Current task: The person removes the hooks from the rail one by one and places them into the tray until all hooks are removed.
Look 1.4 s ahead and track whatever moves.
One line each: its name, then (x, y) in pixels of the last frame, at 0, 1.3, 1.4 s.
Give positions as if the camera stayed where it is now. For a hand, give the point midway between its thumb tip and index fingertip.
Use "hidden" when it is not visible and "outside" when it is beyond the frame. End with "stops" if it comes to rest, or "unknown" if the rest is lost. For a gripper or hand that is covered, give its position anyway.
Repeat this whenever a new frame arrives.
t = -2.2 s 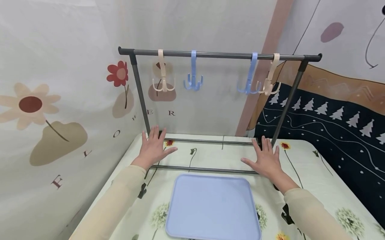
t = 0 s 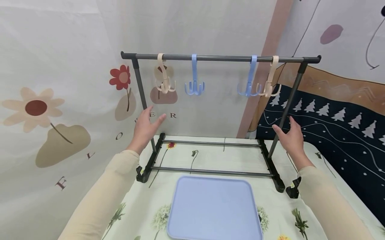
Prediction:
left hand: (153, 110) (151, 74) (153, 73)

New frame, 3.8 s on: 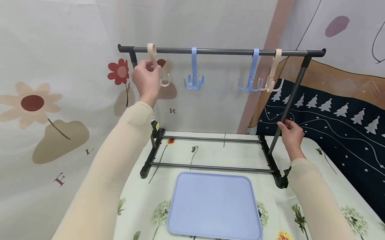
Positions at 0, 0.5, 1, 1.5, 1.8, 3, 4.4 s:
beige plastic hook: (156, 66) (169, 95) (194, 127) (213, 149) (219, 161) (224, 179) (223, 180)
left hand: (151, 63) (164, 93) (190, 126) (209, 148) (215, 158) (219, 178) (197, 121)

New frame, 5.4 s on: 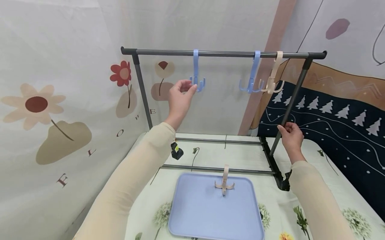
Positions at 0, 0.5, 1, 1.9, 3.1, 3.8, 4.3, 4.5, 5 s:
blue plastic hook: (196, 72) (197, 71) (198, 71) (199, 70) (195, 77) (202, 110) (201, 138) (201, 144) (200, 161)
left hand: (189, 83) (187, 66) (191, 65) (193, 68) (190, 76) (198, 109) (197, 137) (196, 143) (196, 159)

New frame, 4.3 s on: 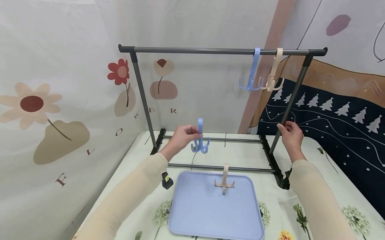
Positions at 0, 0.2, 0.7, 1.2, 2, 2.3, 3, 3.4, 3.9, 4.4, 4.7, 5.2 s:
blue plastic hook: (200, 137) (200, 143) (200, 159) (201, 172) (200, 177) stops
left hand: (196, 136) (196, 142) (195, 158) (197, 170) (196, 174) (193, 171) (172, 138) (153, 120) (138, 106) (138, 100) stops
right hand: (277, 123) (277, 124) (277, 124) (277, 124) (277, 124) (277, 124) (277, 125) (278, 125) (281, 123) (282, 110) (285, 94) (280, 71)

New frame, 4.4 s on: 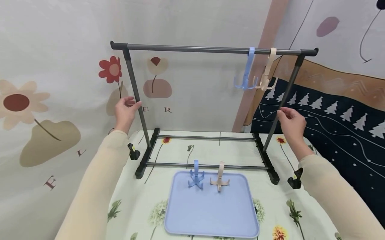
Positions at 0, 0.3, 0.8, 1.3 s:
right hand: (276, 108) (278, 94) (273, 71) (264, 65)

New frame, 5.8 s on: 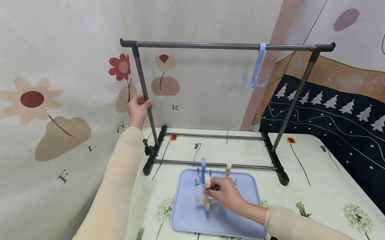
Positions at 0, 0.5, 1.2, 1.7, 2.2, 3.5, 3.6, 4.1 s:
right hand: (199, 192) (195, 193) (197, 191) (206, 179) (220, 148) (257, 61) (256, 60) (252, 60)

